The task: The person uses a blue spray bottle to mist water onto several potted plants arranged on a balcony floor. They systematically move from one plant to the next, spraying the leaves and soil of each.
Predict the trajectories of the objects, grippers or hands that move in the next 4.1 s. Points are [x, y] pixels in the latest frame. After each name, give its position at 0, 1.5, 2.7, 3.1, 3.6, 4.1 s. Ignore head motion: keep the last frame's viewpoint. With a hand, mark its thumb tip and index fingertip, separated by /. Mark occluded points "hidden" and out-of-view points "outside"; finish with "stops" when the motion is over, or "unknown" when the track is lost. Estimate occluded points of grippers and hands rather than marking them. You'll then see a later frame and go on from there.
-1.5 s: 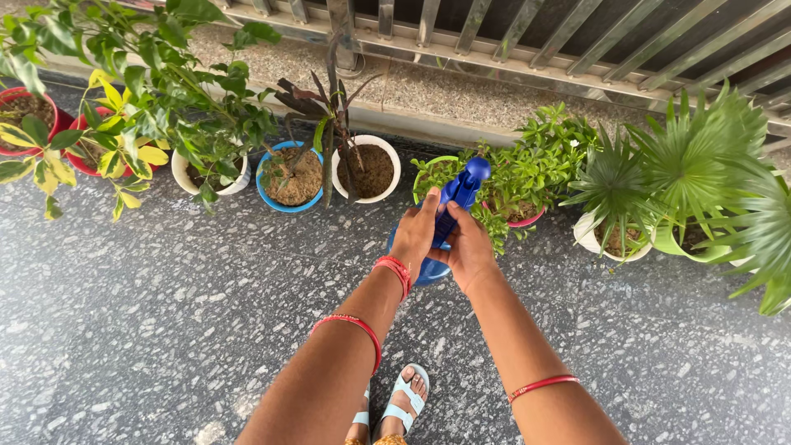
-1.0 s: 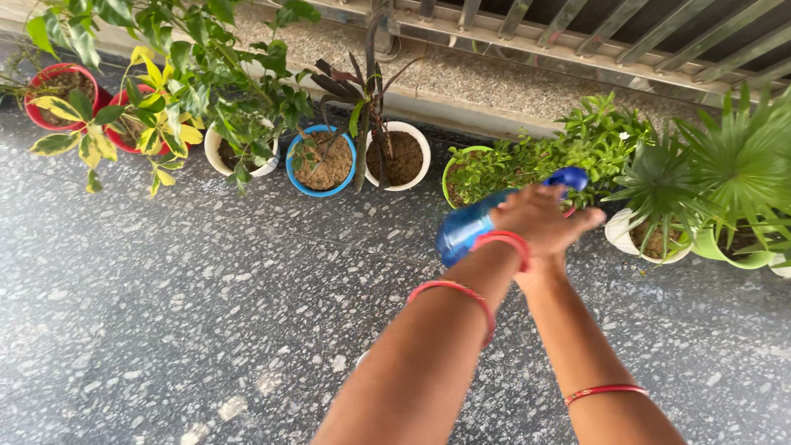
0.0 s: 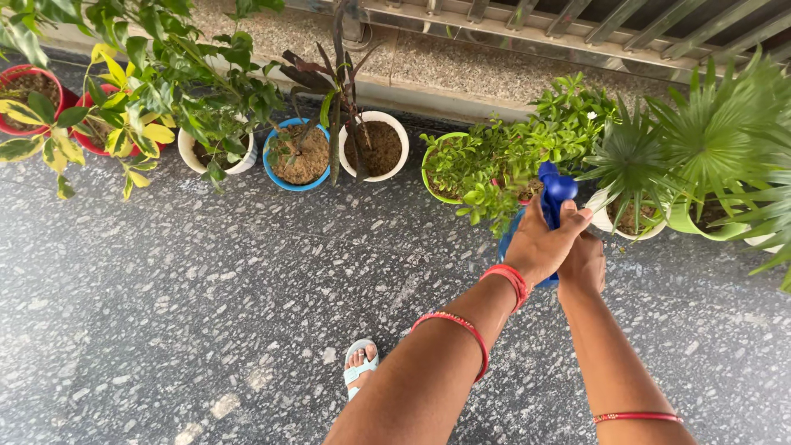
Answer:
blue pump spray bottle: [539, 227] [521, 229] [520, 234] [528, 239] stops
left hand: [586, 216]/[550, 199] [528, 217]/[544, 236] [524, 215]/[536, 235] [531, 218]/[541, 239] [534, 223]/[541, 242] [530, 228]/[534, 246]
right hand: [566, 205]/[561, 236] [596, 207]/[556, 226] [574, 205]/[547, 222] [576, 214]/[550, 227] [570, 219]/[544, 232] [561, 226]/[536, 239]

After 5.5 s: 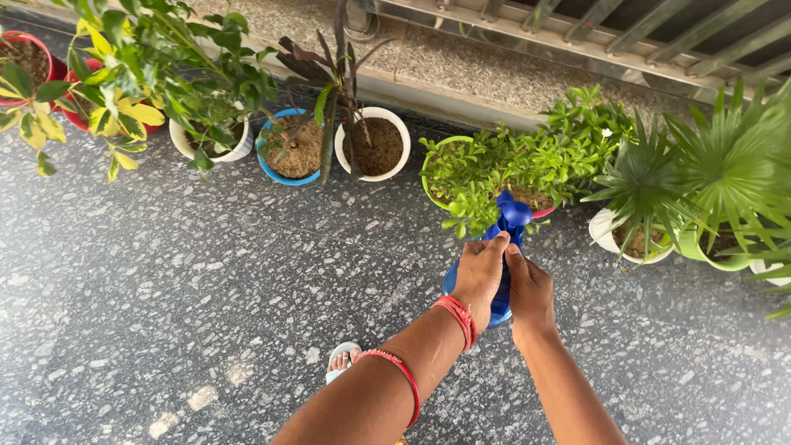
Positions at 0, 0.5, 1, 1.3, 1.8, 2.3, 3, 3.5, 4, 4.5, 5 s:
blue pump spray bottle: [493, 265] [450, 255] [436, 255] [439, 262] [446, 270] [455, 278] [461, 267] [451, 289] [467, 288] [456, 243] [438, 229]
left hand: [504, 235]/[496, 248] [456, 230]/[452, 242] [441, 231]/[443, 244] [447, 234]/[455, 250] [454, 244]/[452, 256] [461, 262]/[464, 275] [450, 274]/[460, 283] [428, 299]/[444, 304] [438, 265]/[445, 263] [466, 239]/[466, 255] [448, 220]/[450, 236]
right hand: [513, 248]/[496, 266] [471, 240]/[456, 255] [459, 240]/[446, 253] [456, 246]/[445, 255] [465, 256]/[454, 263] [482, 273]/[466, 276] [509, 278]/[487, 270] [487, 299]/[470, 292] [478, 284]/[466, 282] [472, 251]/[457, 250] [457, 231]/[446, 237]

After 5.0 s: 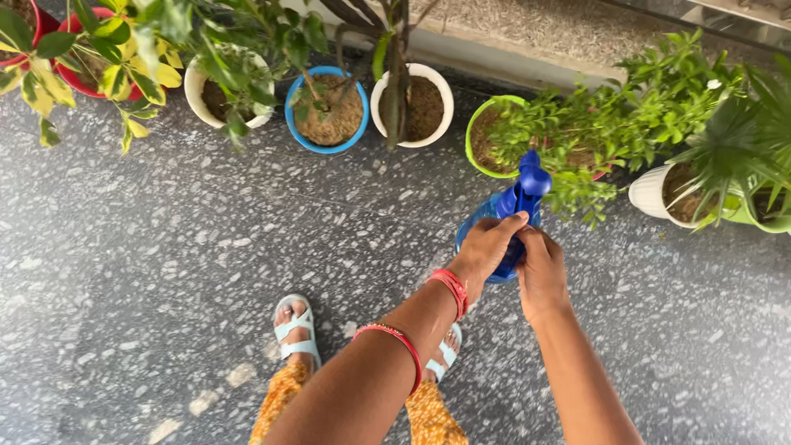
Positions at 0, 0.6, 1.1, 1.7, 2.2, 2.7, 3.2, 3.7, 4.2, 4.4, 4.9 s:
blue pump spray bottle: [506, 222] [394, 166] [386, 169] [423, 183] [429, 155] [430, 166] [433, 189] [438, 196] [445, 199] stops
left hand: [524, 214]/[514, 229] [392, 129]/[412, 161] [382, 140]/[405, 170] [422, 162]/[433, 190] [437, 136]/[446, 159] [428, 142]/[443, 166] [432, 174]/[441, 196] [432, 176]/[444, 194] [440, 178]/[451, 198] stops
right hand: [527, 225]/[512, 230] [412, 140]/[410, 147] [400, 152]/[399, 163] [436, 170]/[432, 173] [461, 119]/[449, 137] [446, 134]/[437, 154] [447, 163]/[441, 172] [447, 177]/[438, 195] [461, 180]/[448, 196] [462, 182]/[451, 199] [462, 179]/[453, 190]

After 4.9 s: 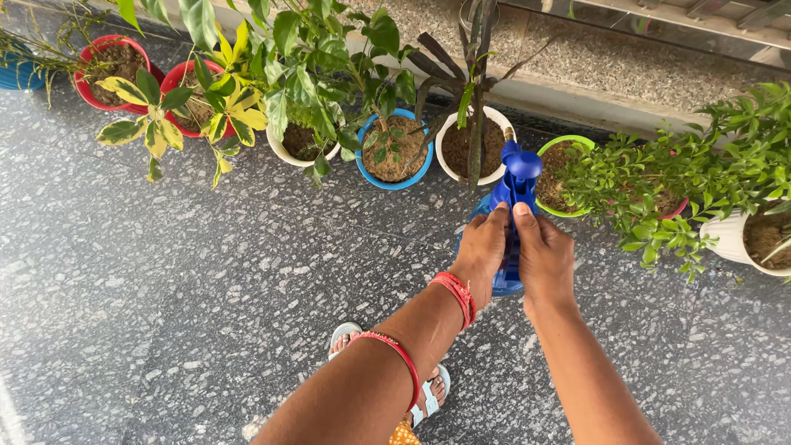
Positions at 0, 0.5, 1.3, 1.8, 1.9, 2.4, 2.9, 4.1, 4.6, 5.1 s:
blue pump spray bottle: [507, 222] [508, 178] [528, 182] [537, 158] [543, 150] [505, 165] [486, 153] [422, 151] [446, 163] [467, 130]
left hand: [503, 203]/[510, 223] [513, 183]/[520, 204] [533, 200]/[552, 219] [564, 157]/[583, 166] [561, 144]/[572, 134] [513, 152]/[530, 165] [482, 107]/[509, 120] [400, 126]/[447, 132] [431, 140]/[458, 149] [510, 80]/[470, 100]
right hand: [522, 206]/[509, 215] [560, 154]/[535, 164] [589, 153]/[556, 164] [604, 107]/[579, 117] [613, 97]/[584, 111] [532, 153]/[512, 170] [499, 106]/[490, 138] [547, 119]/[492, 134] [496, 119]/[476, 146] [486, 81]/[468, 110]

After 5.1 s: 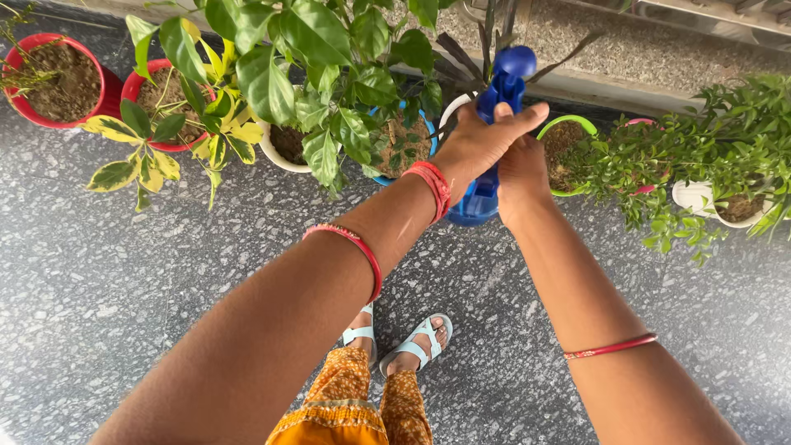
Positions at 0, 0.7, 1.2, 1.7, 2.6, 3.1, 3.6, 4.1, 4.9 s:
blue pump spray bottle: [487, 148] [453, 161] [463, 190] [483, 219] [522, 253] [525, 218] [551, 168] [554, 175] [563, 173]
left hand: [538, 110]/[484, 110] [486, 150]/[440, 132] [497, 187]/[446, 163] [518, 224]/[469, 190] [556, 264]/[518, 236] [544, 229]/[516, 187] [555, 154]/[550, 149] [581, 182]/[577, 138] [571, 120]/[563, 139]
right hand: [508, 102]/[485, 125] [461, 135]/[445, 161] [469, 168]/[454, 193] [490, 205]/[474, 225] [538, 241]/[511, 266] [565, 196]/[536, 207] [576, 111]/[567, 128] [607, 95]/[587, 119] [586, 96]/[568, 129]

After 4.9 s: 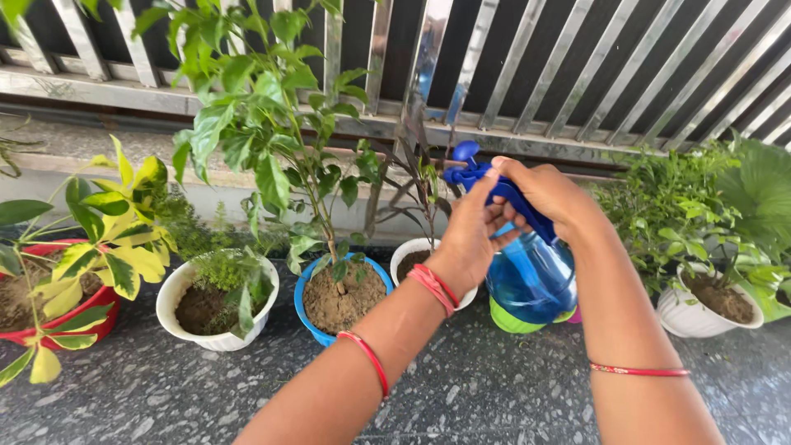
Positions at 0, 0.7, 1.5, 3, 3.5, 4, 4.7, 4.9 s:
blue pump spray bottle: [519, 242] [465, 260] [457, 273] [473, 239] [437, 239] [446, 262] [409, 280] [404, 280]
left hand: [493, 172]/[498, 200] [494, 201]/[487, 210] [469, 216]/[473, 229] [402, 248]/[397, 268] [380, 249]/[390, 266] [406, 268]/[445, 282] [378, 222]/[405, 239] [357, 200]/[401, 230]
right hand: [499, 161]/[501, 204] [507, 183]/[496, 215] [501, 201]/[480, 229] [538, 155]/[520, 194] [460, 157]/[448, 187] [468, 187]/[451, 215] [407, 209]/[398, 230] [365, 237]/[360, 259]

